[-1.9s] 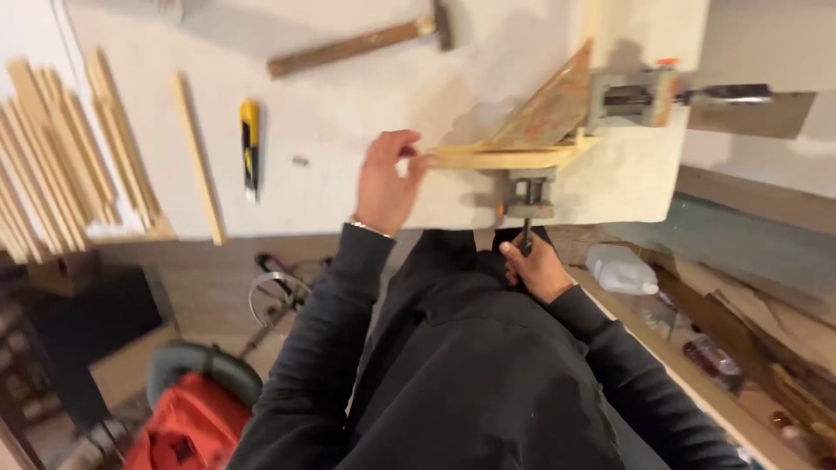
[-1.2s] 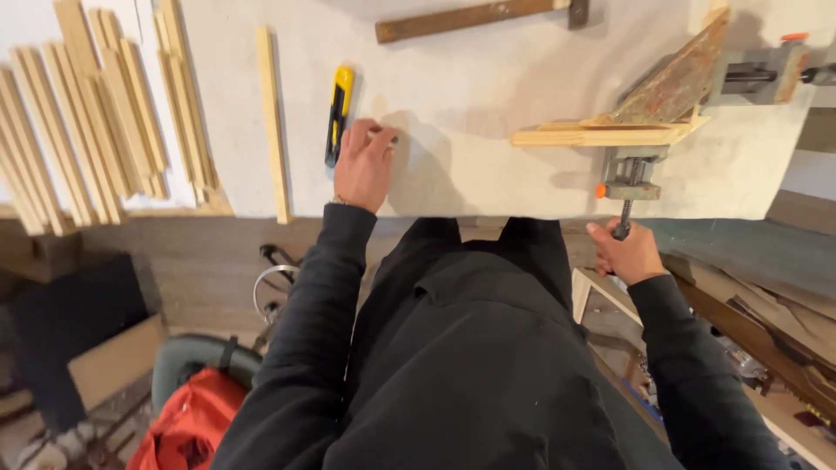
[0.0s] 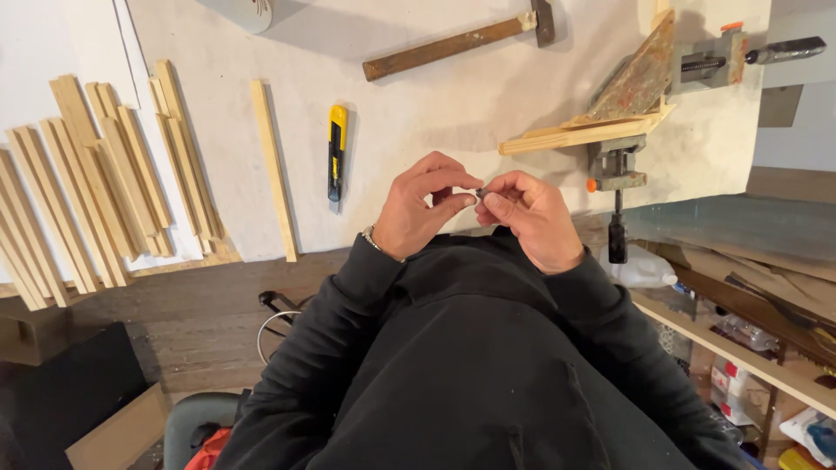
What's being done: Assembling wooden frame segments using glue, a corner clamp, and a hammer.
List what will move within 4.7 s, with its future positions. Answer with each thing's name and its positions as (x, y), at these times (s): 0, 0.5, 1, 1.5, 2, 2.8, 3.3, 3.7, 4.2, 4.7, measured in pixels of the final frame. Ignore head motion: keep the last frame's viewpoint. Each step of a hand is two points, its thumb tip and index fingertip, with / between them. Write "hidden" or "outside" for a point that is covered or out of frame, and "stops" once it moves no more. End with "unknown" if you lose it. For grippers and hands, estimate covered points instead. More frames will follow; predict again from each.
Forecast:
hammer with wooden handle: (460, 44) (460, 44) (460, 44) (460, 44) (491, 80) (688, 222) (755, 213) (786, 202) (781, 214) (763, 222)
small strip of metal nails: (478, 195) (474, 198) (476, 207) (416, 176) stops
single small nail: hidden hidden (467, 190) (421, 209) (434, 226) (646, 240) (735, 250) (766, 229) hidden hidden
left hand: (468, 200)/(477, 183) (472, 201)/(476, 191) (464, 194)/(459, 189) (423, 215)/(413, 217) (434, 232)/(426, 234) (643, 243)/(646, 236) (745, 257)/(744, 250) (749, 235)/(756, 226) (683, 127)/(685, 132) (683, 127)/(688, 132)
right hand: (494, 197)/(488, 194) (486, 199)/(480, 199) (484, 201)/(477, 202) (480, 122)/(481, 117) (480, 48)/(486, 51) (651, 241)/(646, 241) (731, 246)/(727, 247) (763, 233)/(750, 234) (772, 234)/(773, 239) (761, 242)/(764, 244)

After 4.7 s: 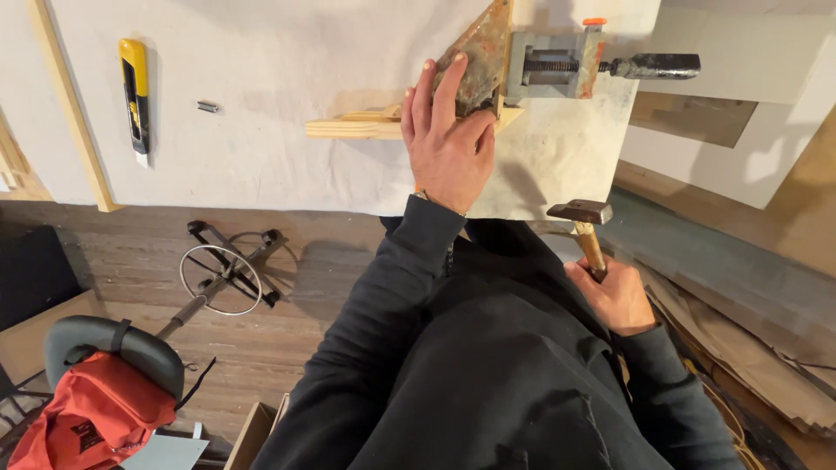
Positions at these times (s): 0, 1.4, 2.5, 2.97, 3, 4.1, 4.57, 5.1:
hammer with wooden handle: (590, 248) (586, 211) (536, 184) (591, 199) (585, 200) (541, 170) (560, 174) (545, 169)
left hand: (489, 122)/(488, 129) (488, 121)/(486, 129) (488, 117)/(484, 125) (484, 121)/(476, 110) (482, 120)/(474, 105) (495, 60)/outside (491, 60)/outside (484, 62)/outside
right hand: (571, 267)/(581, 270) (585, 251)/(594, 234) (553, 232)/(561, 184) (577, 248)/(594, 229) (580, 250)/(589, 240) (565, 239)/(567, 203) (574, 246)/(585, 213) (571, 237)/(582, 206)

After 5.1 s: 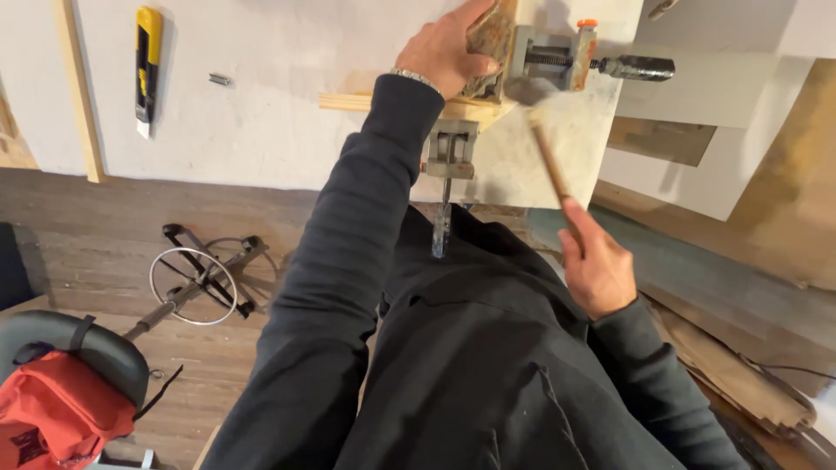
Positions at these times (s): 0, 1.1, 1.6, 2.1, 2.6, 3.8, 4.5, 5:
hammer with wooden handle: (550, 163) (525, 128) (125, 79) (130, 53) (101, 113) stops
gray metal corner clamp: (509, 84) (509, 84) (509, 84) (509, 84) (500, 115) (428, 165) (432, 146) (437, 142)
mottled triangular block: (491, 42) (491, 42) (491, 42) (491, 42) (489, 73) (429, 136) (441, 103) (443, 100)
L-shaped wooden frame segment: (496, 102) (496, 102) (496, 102) (496, 102) (501, 125) (430, 178) (437, 151) (439, 152)
mitered wooden strip: (358, 102) (358, 102) (358, 102) (358, 102) (412, 100) (351, 130) (357, 91) (360, 94)
left hand: (492, 67)/outside (511, 172)/(517, 112) (177, 123)/(141, 79) (188, 104)/(151, 71) (442, 226)/(421, 201) (333, 224)/(336, 221) (308, 209)/(315, 201) (307, 195)/(306, 231)
right hand: (570, 232)/(581, 202) (497, 231)/(512, 223) (427, 228)/(424, 224) (560, 165)/(574, 151) (619, 144)/(635, 120) (505, 224)/(527, 229) (545, 216)/(535, 217) (543, 223)/(546, 216)

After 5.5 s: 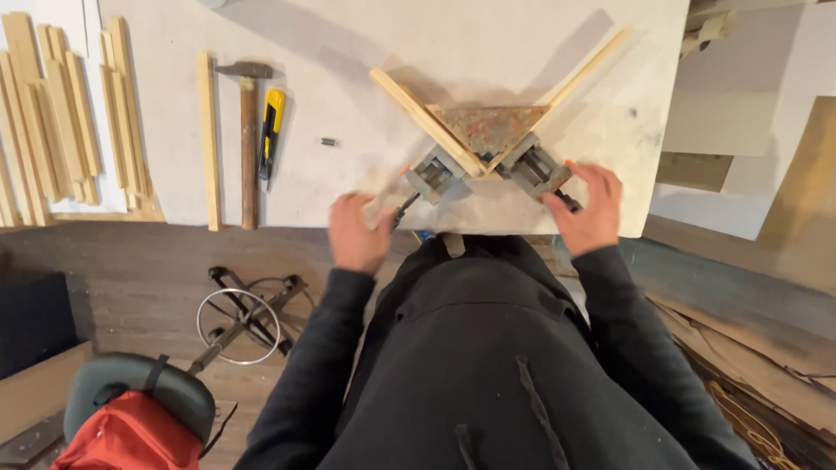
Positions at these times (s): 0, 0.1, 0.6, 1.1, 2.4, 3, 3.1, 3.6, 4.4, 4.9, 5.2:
mottled triangular block: (489, 127) (489, 127) (489, 127) (478, 125) (485, 58) stops
L-shaped wooden frame segment: (489, 168) (489, 168) (489, 168) (489, 168) (545, 133) (535, 152) (531, 155) (496, 229) (494, 218) (499, 208) (484, 189)
left hand: (390, 211)/(369, 200) (442, 203)/(404, 164) (453, 176)/(427, 141) (451, 179)/(427, 143) (475, 193)/(473, 176) (428, 239)/(428, 226) (431, 249)/(429, 235) (473, 256)/(454, 241) (473, 245)/(453, 230) (482, 244)/(476, 225) (468, 232)/(475, 227)
right hand: (549, 200)/(574, 174) (519, 182)/(552, 141) (505, 171)/(539, 137) (490, 157)/(489, 95) (504, 164)/(492, 147) (562, 135)/(517, 139) (596, 123)/(528, 125) (557, 211)/(499, 172) (555, 290)/(533, 184) (533, 324)/(527, 178) (578, 361)/(568, 213)

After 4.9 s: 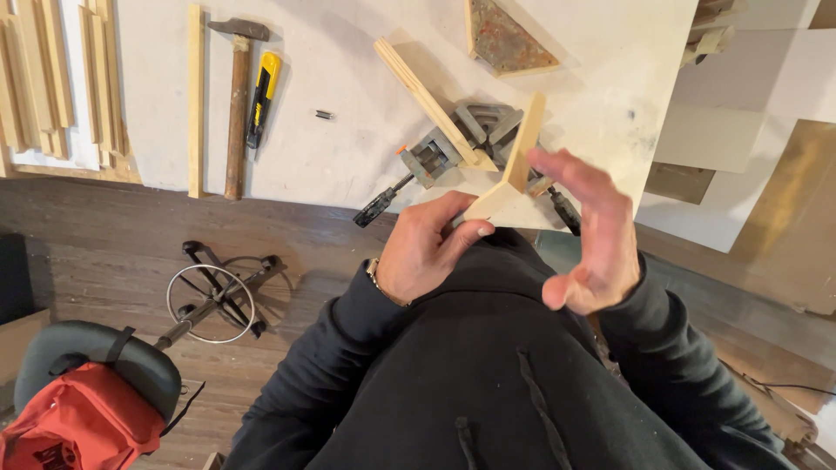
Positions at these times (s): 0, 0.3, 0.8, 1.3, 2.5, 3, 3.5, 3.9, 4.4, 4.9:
gray metal corner clamp: (481, 137) (481, 137) (481, 137) (481, 137) (481, 137) (481, 137) (481, 137) (481, 137) (521, 143) (514, 128)
L-shaped wooden frame segment: (509, 193) (497, 172) (522, 156) (431, 324) outside (143, 91) (171, 62) (202, 58) stops
mitered wooden strip: (427, 102) (427, 102) (427, 102) (427, 102) (427, 102) (427, 102) (427, 102) (427, 102) (463, 77) (493, 99)
left hand: (488, 227)/(483, 208) (475, 214)/(481, 211) (471, 198)/(488, 153) (461, 461)/(504, 438) outside (117, 150)/(136, 142) (172, 139)/(130, 98) (312, 142)/(313, 110) (471, 133)/(496, 137) (474, 145)/(506, 136)
right hand: (540, 304)/(549, 160) (582, 342)/(589, 198) (593, 244)/(565, 186) (517, 276)/(496, 246) (222, 244)/(245, 223) (284, 267)/(301, 253) (315, 235)/(319, 210) (428, 233)/(419, 237) (540, 213)/(562, 192) (565, 166)/(593, 119)

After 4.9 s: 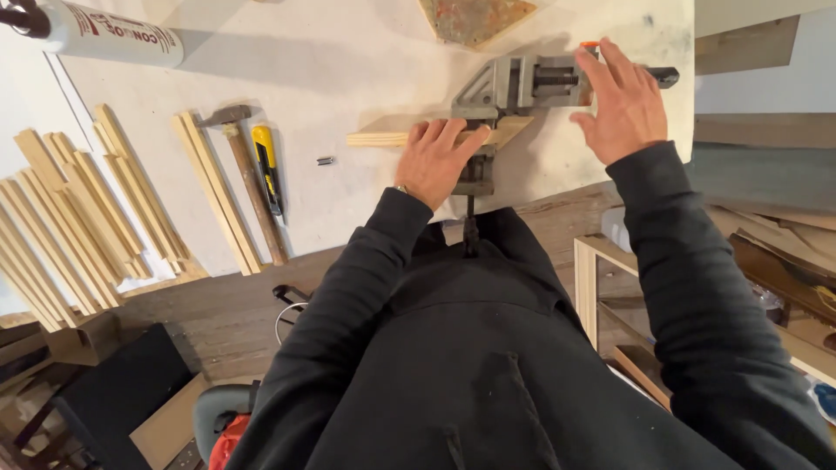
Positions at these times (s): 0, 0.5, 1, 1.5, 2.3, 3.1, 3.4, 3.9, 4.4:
yellow and black utility knife: (268, 172) (268, 172) (268, 172) (260, 160) (575, 177) (542, 173) (546, 167) (538, 171) (530, 172)
small strip of metal nails: (325, 161) (331, 166) (337, 173) (342, 180) stops
mitered wooden strip: (425, 134) (388, 149) stops
left hand: (457, 153)/(485, 128) (336, 173)/(336, 152) (339, 179)/(333, 164) (268, 169)/(239, 154) (469, 182)/(476, 140) (458, 157)/(460, 132) stops
right hand: (575, 120)/(581, 54) (544, 219)/(543, 223) (533, 216)/(528, 231) (514, 218)/(518, 228) (533, 184)/(532, 179) (512, 141)/(528, 142) (517, 137)/(533, 137) (505, 150)/(516, 144) (507, 149)/(514, 142)

